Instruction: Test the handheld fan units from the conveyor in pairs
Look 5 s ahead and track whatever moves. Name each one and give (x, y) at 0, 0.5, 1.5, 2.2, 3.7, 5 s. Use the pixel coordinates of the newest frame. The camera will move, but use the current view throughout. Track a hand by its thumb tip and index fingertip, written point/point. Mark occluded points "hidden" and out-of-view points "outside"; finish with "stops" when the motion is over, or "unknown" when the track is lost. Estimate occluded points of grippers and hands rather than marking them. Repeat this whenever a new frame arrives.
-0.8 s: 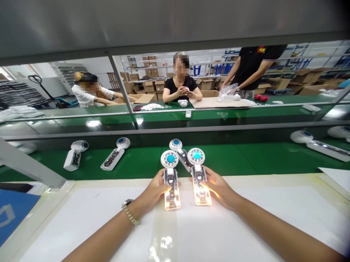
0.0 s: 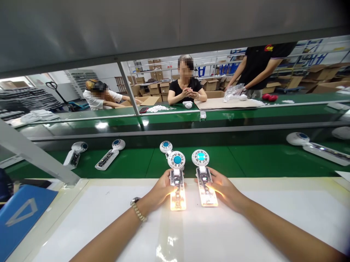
white handheld fan: (177, 183) (177, 182) (178, 182) (177, 182) (108, 162) (108, 162)
white handheld fan: (205, 180) (205, 179) (205, 179) (205, 180) (145, 159) (145, 159)
white handheld fan: (168, 153) (168, 153) (168, 153) (168, 153) (131, 149) (186, 183)
white handheld fan: (316, 148) (316, 148) (316, 148) (316, 148) (224, 158) (205, 178)
left hand: (181, 187)/(180, 173) (181, 187)/(179, 173) (182, 191)/(179, 173) (183, 190)/(180, 173) (141, 151)/(138, 152) (190, 188)/(188, 173)
right hand: (207, 182)/(202, 168) (206, 183)/(202, 168) (206, 186)/(202, 168) (207, 187)/(202, 168) (221, 164)/(222, 163) (206, 180)/(202, 166)

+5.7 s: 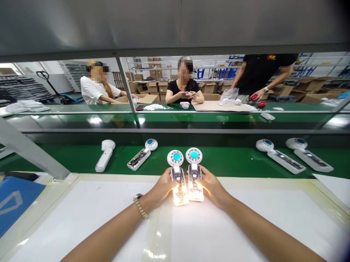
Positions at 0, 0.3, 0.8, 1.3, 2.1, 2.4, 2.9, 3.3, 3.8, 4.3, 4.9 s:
white handheld fan: (178, 180) (177, 179) (177, 179) (178, 179) (175, 180) (167, 184) (149, 163) (142, 150) (116, 155) stops
white handheld fan: (195, 177) (193, 176) (192, 177) (193, 176) (187, 178) (177, 183) (163, 165) (135, 156) stops
white handheld fan: (280, 156) (280, 156) (280, 156) (280, 156) (280, 156) (280, 156) (280, 156) (208, 152) (196, 154) (168, 193) (170, 192)
left hand: (182, 184)/(182, 171) (181, 185)/(180, 170) (183, 187)/(179, 171) (183, 187)/(180, 171) (183, 189)/(181, 171) (181, 181)/(183, 173) (158, 157)/(159, 157) (157, 164)/(154, 154) (165, 172)/(170, 161) (169, 173)/(173, 158) (166, 173)/(174, 161)
right hand: (195, 179)/(193, 165) (195, 180)/(193, 165) (195, 183)/(193, 165) (195, 184)/(193, 165) (195, 185)/(193, 165) (201, 170)/(193, 170) (182, 156)/(179, 162) (212, 152)/(212, 148) (198, 157)/(204, 154) (174, 191)/(176, 176) (174, 193)/(171, 176)

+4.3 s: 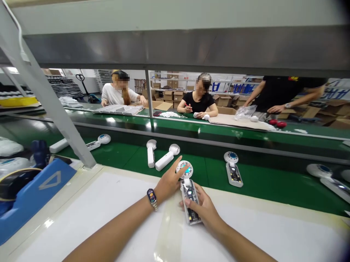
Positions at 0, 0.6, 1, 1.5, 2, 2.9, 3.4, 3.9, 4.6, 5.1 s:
white handheld fan: (189, 194) (194, 195) (197, 195) (199, 195) (199, 196) (201, 197) (216, 173) (249, 164) stops
white handheld fan: (233, 170) (233, 170) (233, 170) (233, 170) (233, 170) (233, 170) (233, 170) (233, 170) (151, 155) (189, 186)
white handheld fan: (330, 182) (330, 182) (330, 182) (330, 182) (330, 182) (330, 182) (330, 182) (256, 169) (269, 178) (239, 190)
left hand: (183, 179)/(189, 165) (180, 179)/(189, 168) (180, 179)/(189, 168) (181, 179)/(190, 168) (181, 179)/(190, 168) (181, 179)/(190, 167) (181, 178)/(184, 161) (178, 173)/(179, 161) (155, 155)/(148, 156) (195, 188)/(191, 177)
right hand: (189, 196)/(190, 183) (190, 198)/(186, 182) (190, 197)/(186, 182) (189, 198)/(185, 184) (190, 203)/(186, 183) (191, 204)/(186, 183) (207, 178)/(208, 166) (237, 168)/(244, 161) (236, 174)/(235, 171) (220, 187)/(217, 179)

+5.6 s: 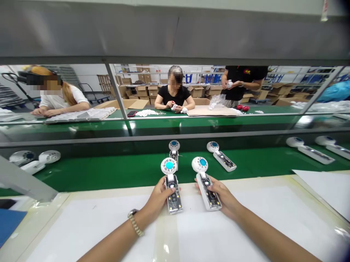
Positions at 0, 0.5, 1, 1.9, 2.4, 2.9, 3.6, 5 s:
white handheld fan: (172, 187) (179, 193) (189, 193) (190, 194) (188, 194) (188, 192) (189, 191) (174, 170)
white handheld fan: (206, 185) (209, 190) (224, 191) (226, 193) (229, 194) (231, 192) (228, 190) (205, 172)
left hand: (177, 187)/(173, 177) (175, 194)/(172, 179) (176, 193)/(173, 180) (179, 193)/(174, 180) (178, 192)/(172, 180) (178, 196)/(172, 179) (179, 196)/(173, 178) (170, 152)/(166, 152)
right hand: (207, 186)/(201, 176) (205, 188)/(200, 175) (205, 189)/(201, 175) (205, 188)/(200, 174) (204, 187)/(201, 174) (207, 192)/(201, 174) (205, 192)/(202, 173) (196, 152)/(195, 157)

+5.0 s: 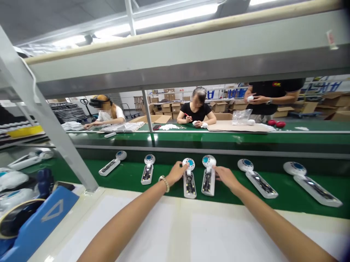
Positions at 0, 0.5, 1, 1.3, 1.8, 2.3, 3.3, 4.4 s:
white handheld fan: (189, 179) (160, 174) stops
white handheld fan: (208, 175) (131, 168) stops
white handheld fan: (148, 170) (137, 177) (171, 188) (184, 198) (187, 199) stops
white handheld fan: (257, 178) (257, 178) (217, 188) (219, 196) (218, 198) stops
left hand: (188, 164)/(184, 164) (142, 165)/(143, 166) (181, 185)/(179, 181) (192, 201)/(188, 192) (190, 205)/(190, 192) (191, 204)/(190, 192) (194, 205)/(191, 193) (193, 207)/(190, 191)

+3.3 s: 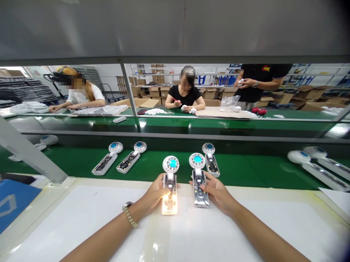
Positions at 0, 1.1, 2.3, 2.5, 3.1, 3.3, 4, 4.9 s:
white handheld fan: (170, 187) (170, 185) (170, 186) (170, 186) (166, 192) (164, 198) (166, 161) (166, 161)
white handheld fan: (200, 181) (199, 182) (199, 182) (199, 182) (209, 192) (211, 198) (187, 159) (187, 159)
white handheld fan: (211, 159) (211, 159) (211, 159) (211, 159) (211, 159) (211, 159) (132, 157) (177, 182)
white handheld fan: (317, 170) (317, 170) (317, 170) (317, 170) (317, 170) (317, 170) (231, 167) (197, 187)
left hand: (175, 190)/(174, 178) (174, 192)/(173, 176) (175, 194)/(173, 177) (175, 194)/(173, 177) (167, 176)/(174, 180) (167, 167)/(177, 186) (143, 154)/(137, 158) (181, 186)/(179, 175)
right hand: (201, 184)/(198, 171) (202, 188)/(197, 171) (201, 188)/(197, 172) (201, 188)/(197, 171) (212, 172)/(200, 181) (210, 166)/(200, 184) (221, 164)/(227, 164) (199, 188)/(196, 175)

